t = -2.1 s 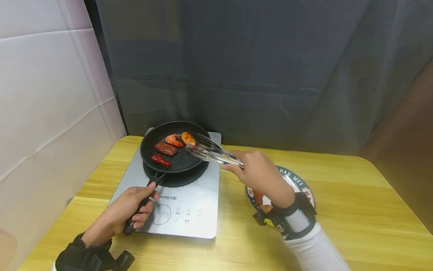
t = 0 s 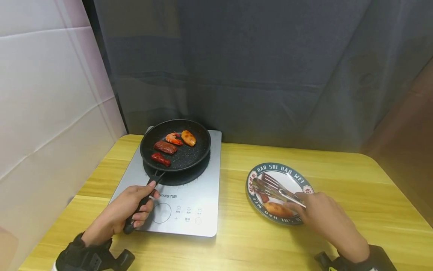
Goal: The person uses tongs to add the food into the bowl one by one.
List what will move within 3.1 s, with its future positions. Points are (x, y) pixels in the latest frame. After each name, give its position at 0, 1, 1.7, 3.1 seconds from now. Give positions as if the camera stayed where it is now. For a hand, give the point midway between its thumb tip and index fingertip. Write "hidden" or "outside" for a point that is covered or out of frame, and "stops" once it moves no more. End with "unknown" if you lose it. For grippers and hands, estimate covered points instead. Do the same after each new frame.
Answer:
metal tongs: (280, 191) (283, 190) (260, 167) (192, 152)
chicken drumstick: (261, 191) (265, 187) (243, 168) (180, 157)
right hand: (295, 204) (297, 201) (276, 179) (210, 159)

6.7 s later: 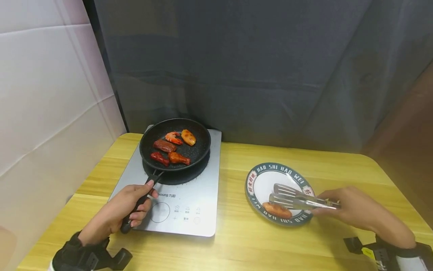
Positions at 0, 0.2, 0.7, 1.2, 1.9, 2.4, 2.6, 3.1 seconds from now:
metal tongs: (303, 199) (304, 203) (306, 208) (301, 204) (264, 171) (226, 149) (214, 146) (201, 148)
golden chicken wing: (277, 210) (277, 210) (276, 205) (276, 200) (241, 163) (206, 144) (198, 144) (187, 149)
right hand: (317, 207) (321, 213) (323, 220) (322, 217) (280, 184) (245, 160) (233, 155) (222, 154)

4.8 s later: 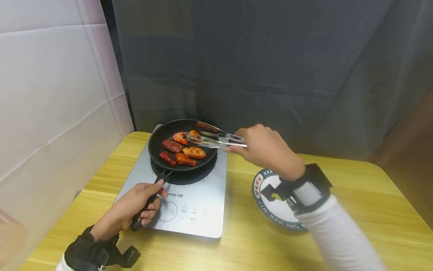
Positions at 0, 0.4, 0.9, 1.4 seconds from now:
metal tongs: hidden (298, 174) (326, 206) (320, 211)

